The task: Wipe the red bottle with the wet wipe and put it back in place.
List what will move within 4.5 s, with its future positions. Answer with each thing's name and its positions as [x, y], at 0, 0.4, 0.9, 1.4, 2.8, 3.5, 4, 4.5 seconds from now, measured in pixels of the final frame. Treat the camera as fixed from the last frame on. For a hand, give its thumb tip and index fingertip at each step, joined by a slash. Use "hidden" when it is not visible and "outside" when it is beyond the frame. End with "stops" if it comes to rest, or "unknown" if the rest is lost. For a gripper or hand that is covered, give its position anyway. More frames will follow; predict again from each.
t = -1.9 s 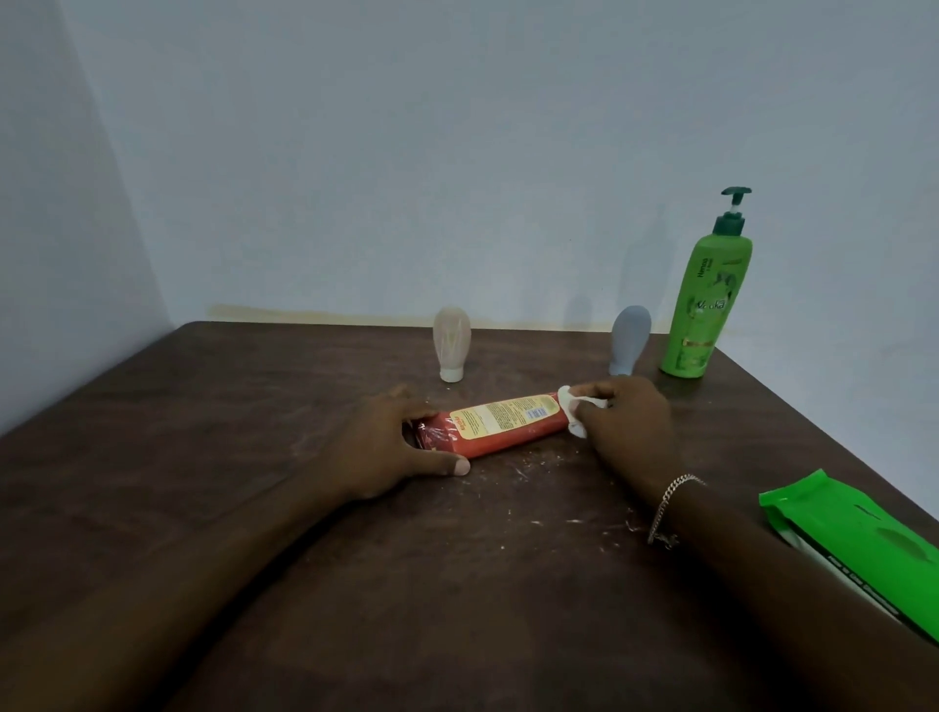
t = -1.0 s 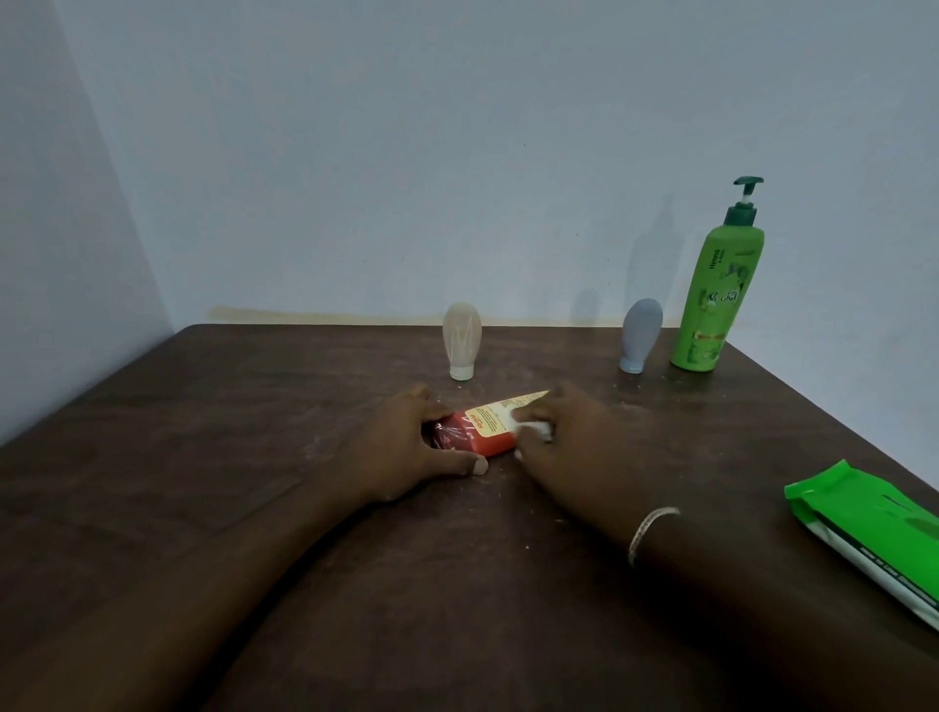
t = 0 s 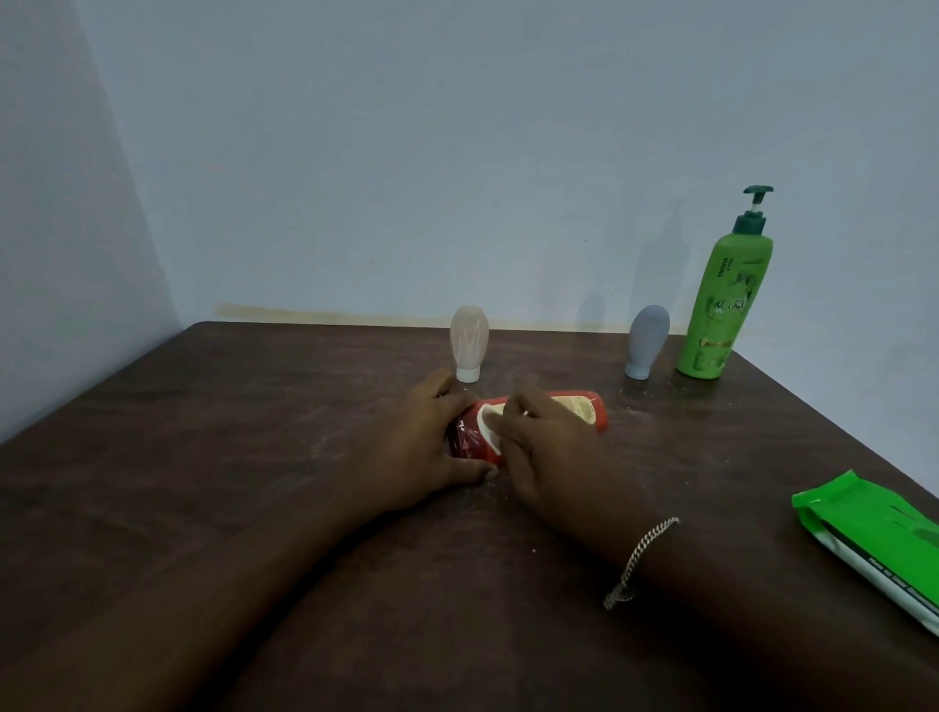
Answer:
white wet wipe: [491, 426] [482, 435] [549, 428] [600, 410] [591, 404] [508, 408] [534, 400] [482, 413]
right hand: [491, 433]/[481, 410] [486, 438]/[476, 422] [551, 420]/[541, 402] [609, 400]/[599, 386] [591, 393]/[585, 374] [509, 404]/[498, 378] [529, 397]/[524, 374] [490, 426]/[474, 399]

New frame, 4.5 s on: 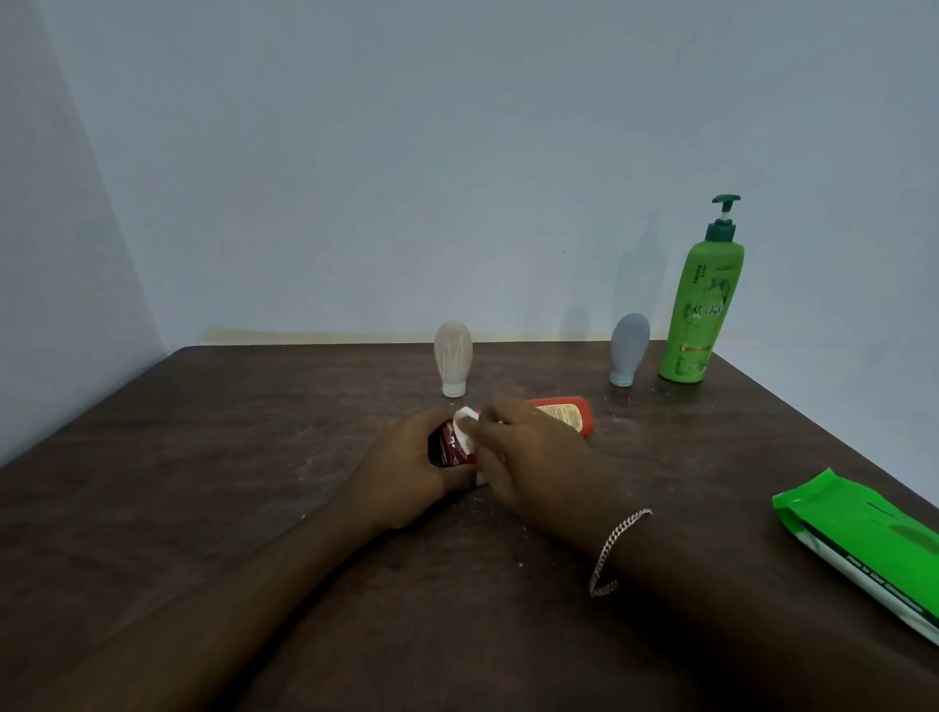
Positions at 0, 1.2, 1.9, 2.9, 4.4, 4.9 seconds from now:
red shampoo bottle: [514, 430] [516, 430] [505, 435] [502, 434] [507, 439] [532, 436]
white wet wipe: [465, 427] [582, 400] [558, 430] [570, 417] [492, 419] [591, 403]
left hand: [487, 473]/[482, 419] [476, 461]/[474, 395] [483, 477]/[457, 403] [482, 476]/[455, 417] [491, 476]/[484, 411] [500, 475]/[493, 403]
right hand: [474, 439]/[458, 413] [591, 399]/[577, 395] [562, 420]/[555, 411] [582, 413]/[571, 410] [495, 431]/[490, 413] [597, 400]/[586, 400]

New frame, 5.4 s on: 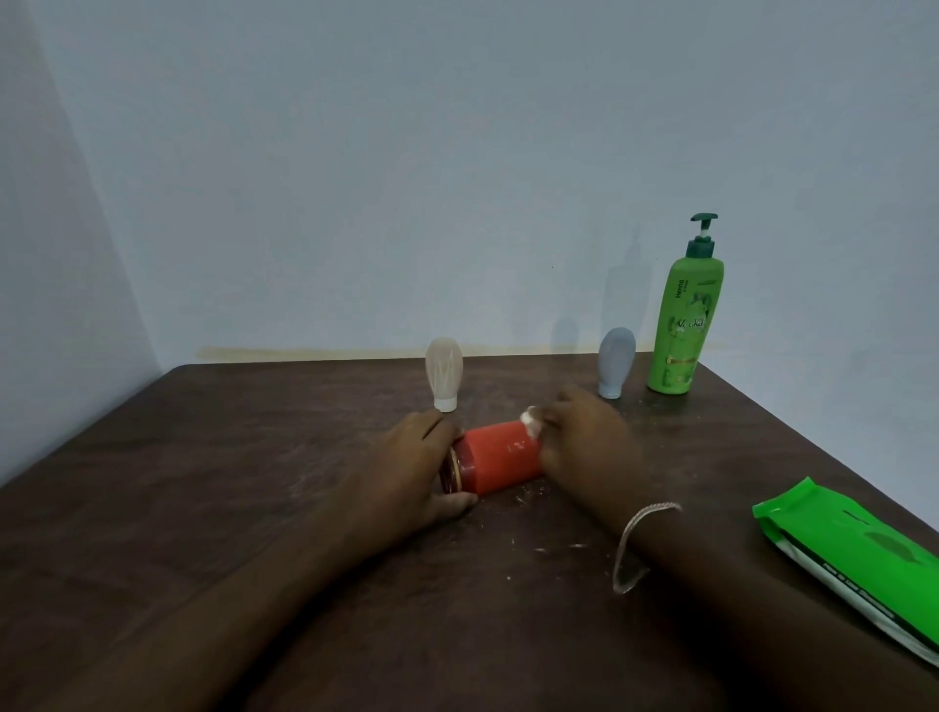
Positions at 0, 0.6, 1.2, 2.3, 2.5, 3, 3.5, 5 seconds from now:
red shampoo bottle: [509, 452] [498, 454] [497, 450] [490, 445] [489, 442] [466, 424] [432, 411] [467, 447]
white wet wipe: [531, 423] [492, 447] [521, 432] [461, 455] [470, 442] [551, 435] [478, 475] [549, 415]
left hand: [484, 492]/[472, 423] [478, 498]/[458, 443] [473, 494]/[455, 434] [461, 475]/[459, 445] [468, 472]/[463, 429] [449, 443]/[427, 397] [464, 439]/[429, 389] [483, 484]/[458, 415]
right hand: [535, 430]/[527, 421] [508, 460]/[491, 448] [527, 436]/[513, 419] [472, 472]/[449, 444] [491, 463]/[468, 433] [539, 431]/[526, 413] [472, 478]/[463, 472] [533, 410]/[506, 410]

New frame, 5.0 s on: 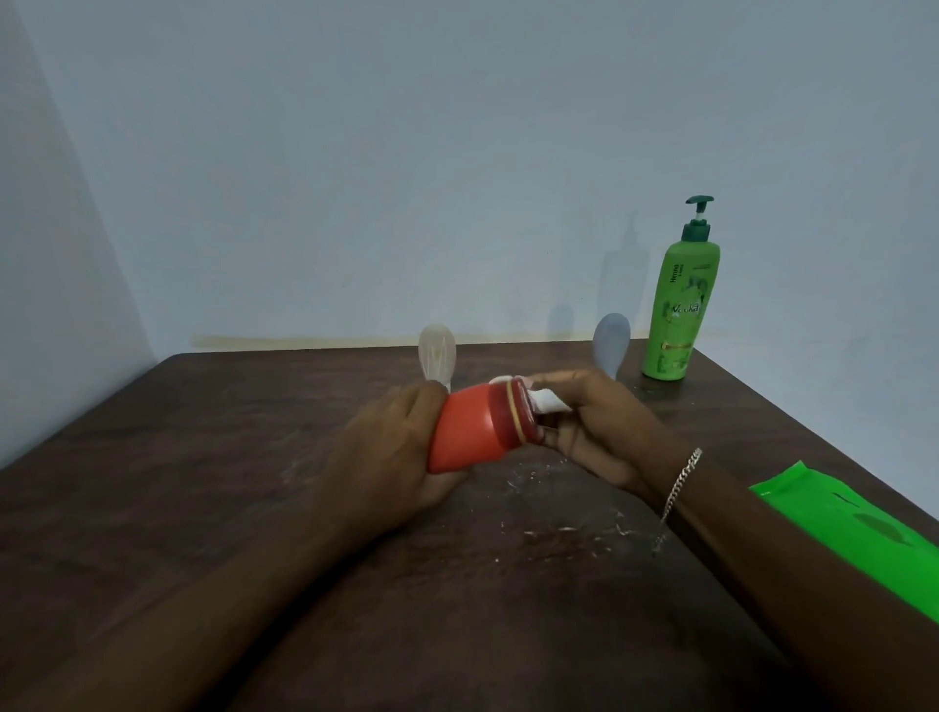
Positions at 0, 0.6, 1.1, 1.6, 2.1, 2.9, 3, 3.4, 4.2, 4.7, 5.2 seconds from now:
red shampoo bottle: [458, 432] [430, 423] [420, 425] [410, 427] [415, 434] [419, 428] [425, 436] [422, 425] [366, 392] [391, 404] [397, 404]
white wet wipe: [540, 399] [475, 377] [498, 379] [494, 419] [489, 415] [478, 404] [487, 393] [474, 390] [458, 413] [457, 434] [475, 434]
left hand: [474, 468]/[449, 400] [468, 444]/[454, 414] unknown
right hand: [524, 394]/[497, 395] [494, 393]/[482, 377] [512, 393]/[503, 388] [480, 408]/[475, 401] [479, 408]/[467, 382] [479, 400]/[469, 380] [491, 390]/[481, 369] [484, 389]/[474, 371] [467, 412]/[466, 384] [458, 422]/[456, 415] [470, 416]/[472, 419]

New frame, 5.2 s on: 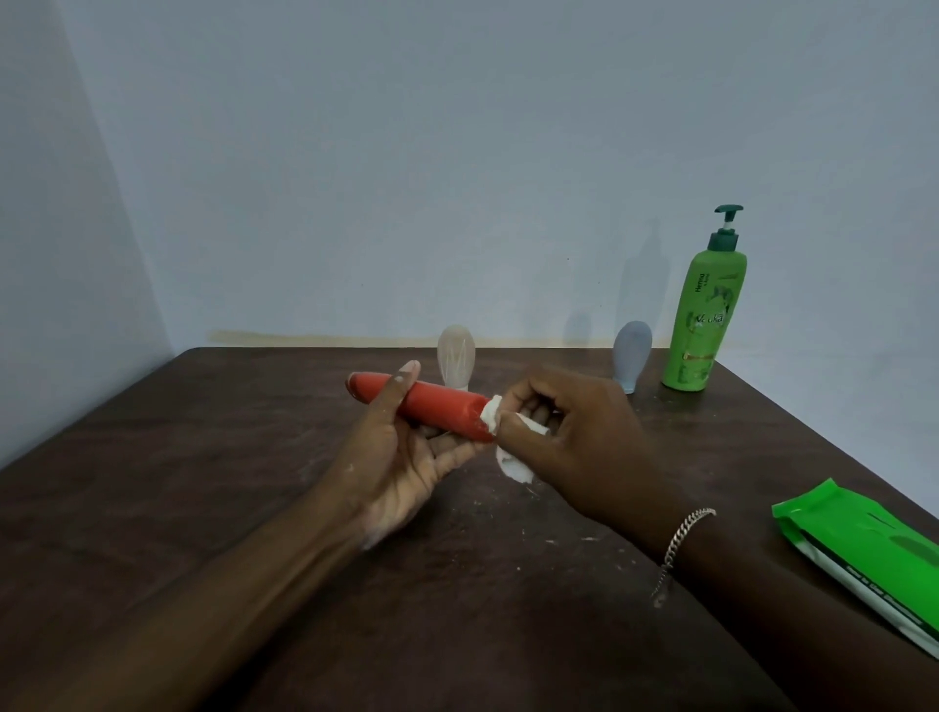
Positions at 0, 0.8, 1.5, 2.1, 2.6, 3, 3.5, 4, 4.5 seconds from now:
red shampoo bottle: [423, 404] [417, 404] [417, 391] [408, 387] [404, 406] [411, 402] [415, 406] [487, 382] [565, 327]
white wet wipe: [506, 436] [482, 442] [497, 418] [500, 441] [480, 424] [499, 412] [527, 408] [598, 407] [642, 396]
left hand: [428, 368]/[450, 387] [419, 368]/[449, 387] [422, 357]/[450, 373] [430, 370]/[427, 360] [420, 380]/[431, 384] [418, 375]/[429, 378] [430, 395]/[439, 373] [497, 358]/[493, 330] [565, 327]/[564, 287]
right hand: [501, 417]/[504, 421] [486, 451]/[484, 444] [501, 401]/[496, 402] [509, 469]/[481, 451] [490, 431]/[493, 413] [511, 413]/[514, 401] [547, 418]/[550, 416] [602, 403]/[613, 403] [651, 393]/[640, 394]

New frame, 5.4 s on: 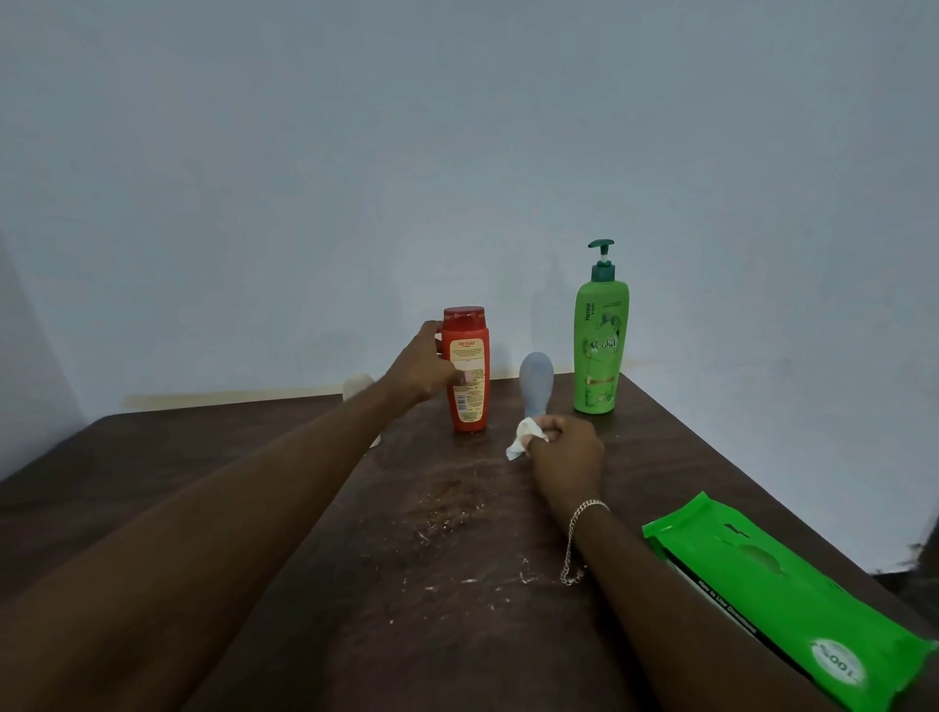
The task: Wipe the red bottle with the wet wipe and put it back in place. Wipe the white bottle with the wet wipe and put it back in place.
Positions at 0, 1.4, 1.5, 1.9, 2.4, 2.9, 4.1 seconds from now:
white wet wipe: [524, 437] [516, 444] [515, 444] [511, 444] [428, 488] [421, 490] [433, 497]
small white bottle: [359, 399] [361, 410] [361, 410] [384, 430] [382, 503] stops
left hand: [462, 381]/[449, 330] [382, 434]/[342, 415] [381, 436]/[343, 416] [391, 460]/[370, 443] [371, 523]/[362, 506] [372, 524]/[358, 513] [372, 531]/[359, 518]
right hand: [525, 427]/[529, 423] [519, 432]/[521, 430] [517, 433]/[521, 429] [509, 439]/[514, 430] [437, 478]/[417, 466] [417, 482]/[418, 463] [432, 481]/[426, 475]

